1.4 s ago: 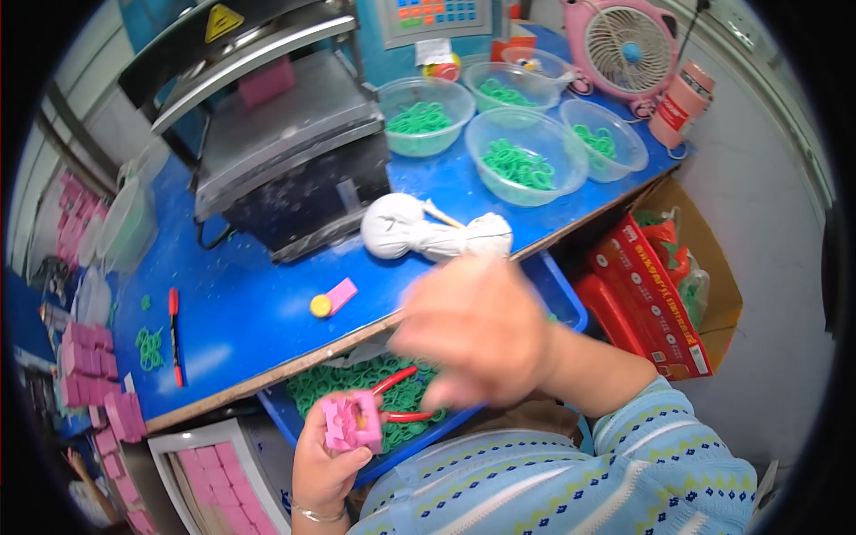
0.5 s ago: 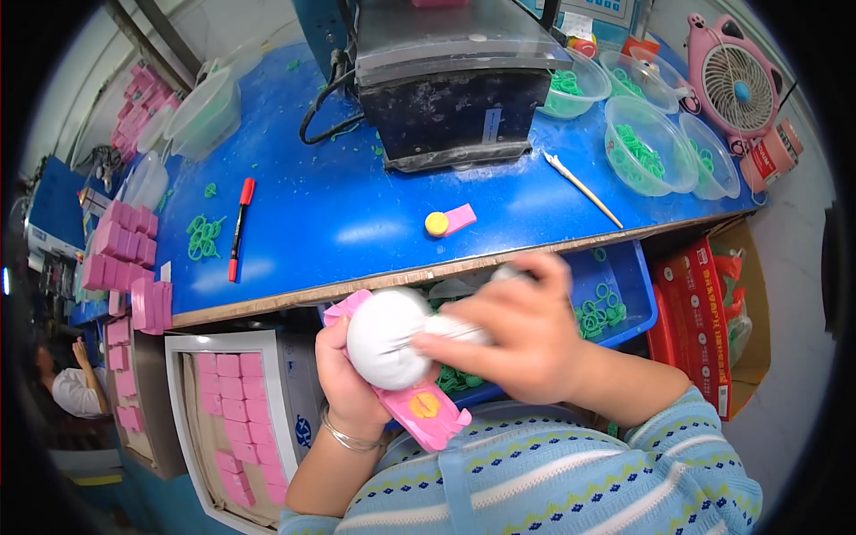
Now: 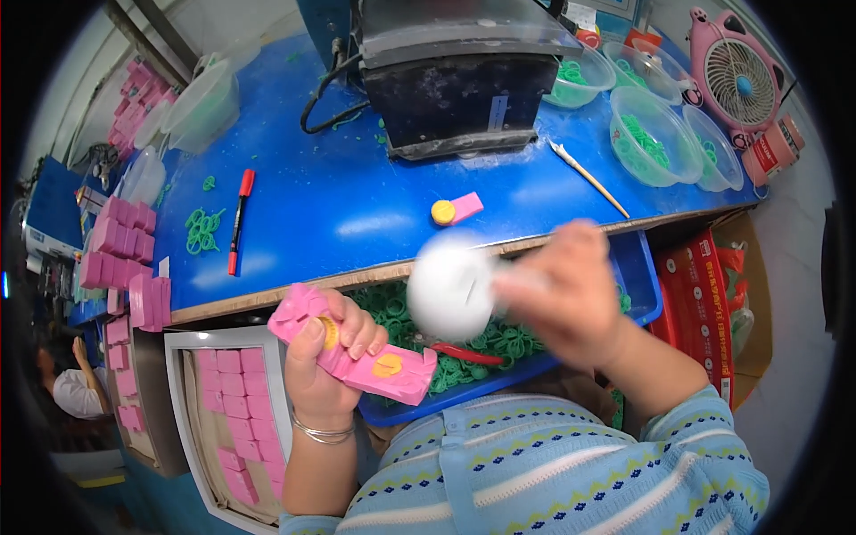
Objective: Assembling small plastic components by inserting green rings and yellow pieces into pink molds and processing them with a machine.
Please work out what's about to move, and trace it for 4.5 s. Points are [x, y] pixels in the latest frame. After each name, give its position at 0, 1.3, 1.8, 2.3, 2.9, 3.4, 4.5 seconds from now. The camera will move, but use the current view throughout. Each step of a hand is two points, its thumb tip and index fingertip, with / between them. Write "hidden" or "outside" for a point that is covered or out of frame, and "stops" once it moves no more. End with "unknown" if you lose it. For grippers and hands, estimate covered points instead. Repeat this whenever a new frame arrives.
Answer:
pink rubber mold: [353, 348] [424, 355] [444, 386] [437, 371] [429, 342] [417, 367] [415, 324]
white cloth powder pouch: [481, 289] [577, 171] stops
pink insert with yellow round tip: [456, 209] hidden hidden hidden [438, 343] [424, 359] [418, 329]
left hand: [319, 326]/[343, 307] [404, 349]/[414, 315] [434, 376]/[432, 351] [441, 363]/[426, 342] [426, 342]/[414, 312] [417, 339]/[410, 314] [396, 324]/[396, 279]
right hand: [520, 307]/[497, 287] [455, 365]/[435, 339] [414, 350]/[434, 332] [422, 336]/[438, 327] [432, 336]/[432, 310] [429, 371]/[440, 338] [442, 353]/[437, 318]

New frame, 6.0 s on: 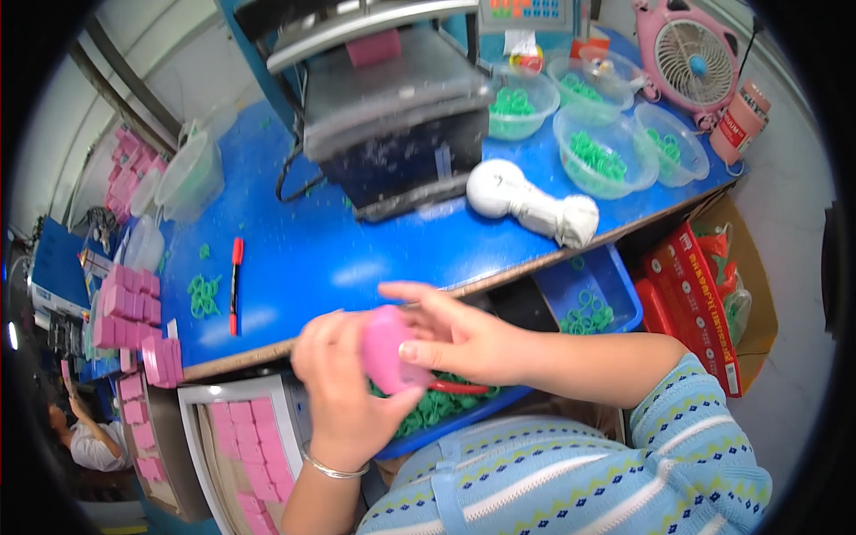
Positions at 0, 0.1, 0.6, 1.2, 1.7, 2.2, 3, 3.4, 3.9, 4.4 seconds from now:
pink rubber mold: [391, 350] [333, 310] [288, 305] [327, 333] [372, 363] [393, 308] [380, 46] [381, 42] hidden hidden
pink rubber mold: [373, 49] [373, 49] [393, 85] [308, 270] stops
clear plastic plate: [391, 100] [391, 100] [414, 186] [399, 369] [409, 350] [420, 350] [387, 96] [395, 87] [387, 115] [394, 110]
left hand: [406, 373]/[364, 312] [370, 341]/[302, 284] [327, 325]/[256, 278] [342, 304]/[274, 238] [415, 401]/[377, 386] [395, 362]/[346, 299] [331, 284]/[289, 252] [329, 283]/[280, 250] [333, 284]/[265, 246] [334, 284]/[264, 243]
right hand: [404, 336]/[389, 289] [419, 231]/[402, 210] [512, 225]/[437, 206] [460, 399]/[413, 373] [456, 411]/[421, 402] [481, 402]/[434, 367] [459, 79]/[418, 99] [448, 80]/[423, 121] [450, 88]/[426, 139] [453, 85]/[432, 134]

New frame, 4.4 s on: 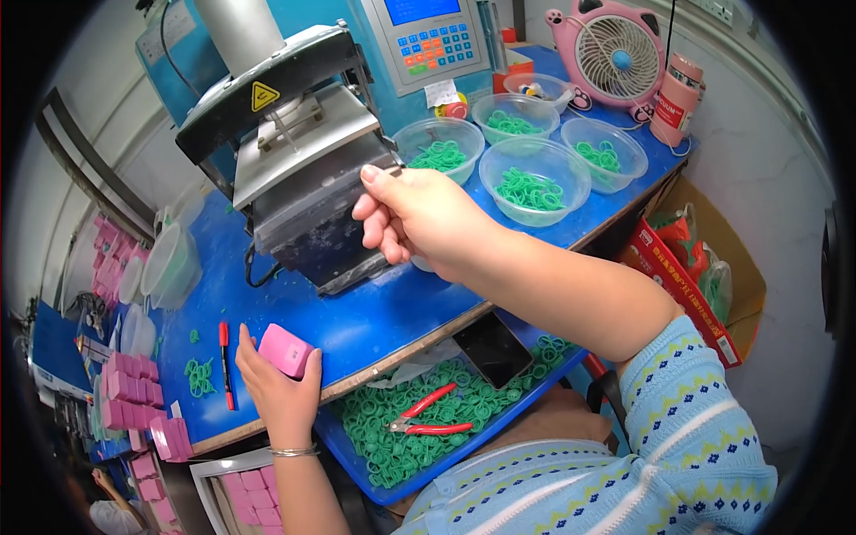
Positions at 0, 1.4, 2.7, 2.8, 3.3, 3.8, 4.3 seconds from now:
pink rubber mold: [285, 350] outside hidden hidden hidden hidden hidden
pink rubber mold: hidden outside [359, 447] [357, 448] [333, 447] [333, 444] [340, 440]
pink insert with yellow round tip: hidden hidden [369, 430] [367, 433] [365, 364] [372, 336] [373, 327]
left hand: [310, 355]/[242, 327] outside [368, 452]/[341, 440] [360, 457]/[335, 442] [317, 464]/[299, 450] [319, 458]/[302, 442] [298, 447]/[315, 387]
right hand: [367, 165]/[359, 214] [393, 329]/[410, 326] [370, 445]/[385, 444] [368, 433]/[382, 447] [377, 332]/[388, 364] [381, 342]/[386, 330] [388, 447]/[349, 422]

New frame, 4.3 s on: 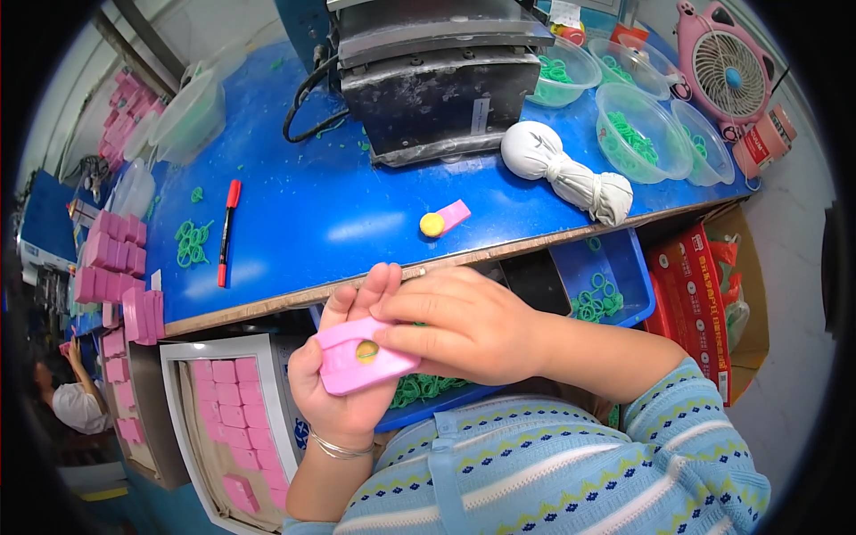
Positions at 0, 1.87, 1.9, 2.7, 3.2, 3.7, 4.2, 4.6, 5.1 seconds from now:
pink rubber mold: [366, 353] [422, 350] [424, 350] [342, 367] [365, 361] [360, 359] [309, 286] [322, 219] [322, 219]
green ring with stem: hidden [417, 353] [417, 353] [321, 344] [382, 367] [388, 366] [420, 308] [405, 313] [407, 356]
left hand: [311, 355]/[348, 277] [413, 366]/[390, 302] [412, 366]/[388, 302] [247, 331]/[353, 330] [291, 322]/[354, 306] [286, 339]/[336, 288] [327, 310]/[253, 228] [413, 309]/[371, 257] [430, 340]/[417, 320]
right hand: [417, 373]/[388, 333] [447, 360]/[433, 355] [452, 353]/[434, 352] [420, 392]/[420, 355] [411, 371]/[398, 343] [399, 378]/[383, 346] [421, 306]/[415, 292] [436, 300]/[428, 288] [438, 311]/[452, 306]

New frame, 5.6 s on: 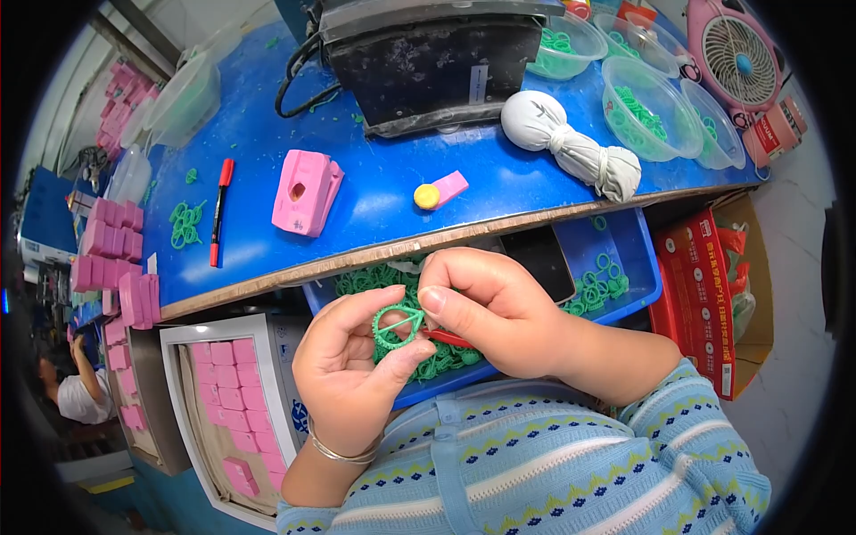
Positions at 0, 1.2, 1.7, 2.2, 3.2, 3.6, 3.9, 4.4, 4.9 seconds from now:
pink rubber mold: [306, 193] [298, 198] [284, 220] [400, 303] [366, 337] [392, 332] [399, 332] [425, 324] [431, 335]
white cloth powder pouch: [568, 143] [568, 143] [568, 143] [568, 143] [507, 168] [546, 143] stops
pink insert with yellow round tip: [440, 191] [440, 191] [440, 191] [440, 191] [440, 191] [440, 191] [449, 209] [428, 312] [427, 318]
green ring with stem: [397, 330] [736, 108] hidden hidden hidden hidden hidden hidden hidden
left hand: [427, 348]/[390, 289] [310, 224]/[260, 191] [269, 246]/[254, 201] [405, 328]/[379, 272] [320, 289]/[391, 272] [403, 342]/[397, 297] [415, 325]/[398, 280] [401, 327]/[405, 287] [424, 338]/[427, 305]
right hand: [424, 301]/[433, 323] [741, 125]/[742, 130] [717, 124]/[723, 127] [457, 377]/[448, 323] [522, 213]/[490, 176] [463, 207]/[449, 175] [461, 224]/[459, 209] [467, 325]/[476, 306] [437, 358]/[447, 318]

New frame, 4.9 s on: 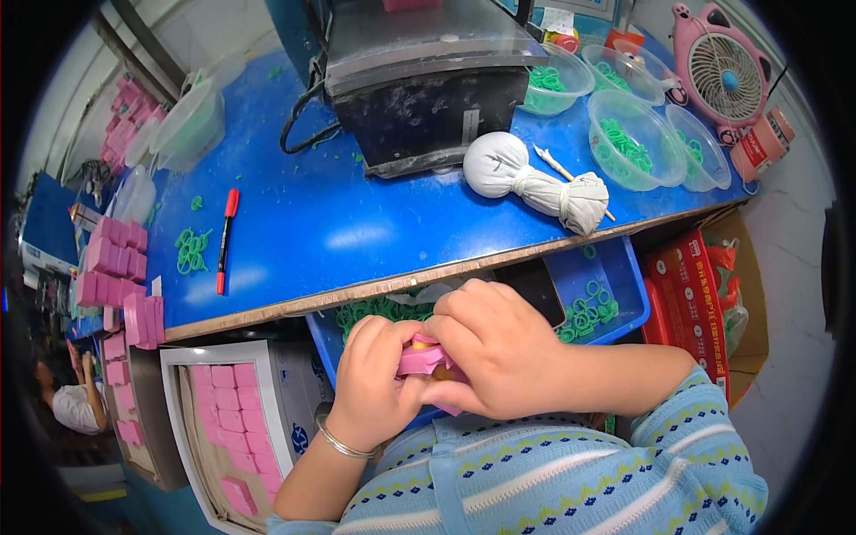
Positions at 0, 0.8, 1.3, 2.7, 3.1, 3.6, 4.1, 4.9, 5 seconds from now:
pink rubber mold: [411, 5] [411, 5] [411, 5] [411, 5] [411, 5] [411, 5] [425, 16] [301, 233] [294, 216]
pink rubber mold: [428, 361] [432, 362] [416, 354] [411, 339] [406, 350] [382, 301] [302, 282] [331, 270] [336, 267]
clear plastic plate: [431, 47] [431, 47] [431, 47] [431, 47] [431, 47] [431, 47] [443, 90] [402, 355] [404, 335]
left hand: [422, 365]/[424, 334] [430, 355]/[418, 327] [403, 345]/[396, 318] [391, 348]/[399, 288] [403, 369]/[402, 308] [393, 323]/[366, 257] [316, 319]/[280, 242] [332, 273]/[268, 214] [370, 316]/[305, 259]
right hand: [434, 382]/[442, 346] [426, 342]/[428, 321] [437, 353]/[431, 324] [431, 352]/[434, 321] [427, 360]/[434, 319] [406, 305]/[395, 257] [533, 133]/[462, 148] [469, 400]/[416, 356] [463, 397]/[413, 346]

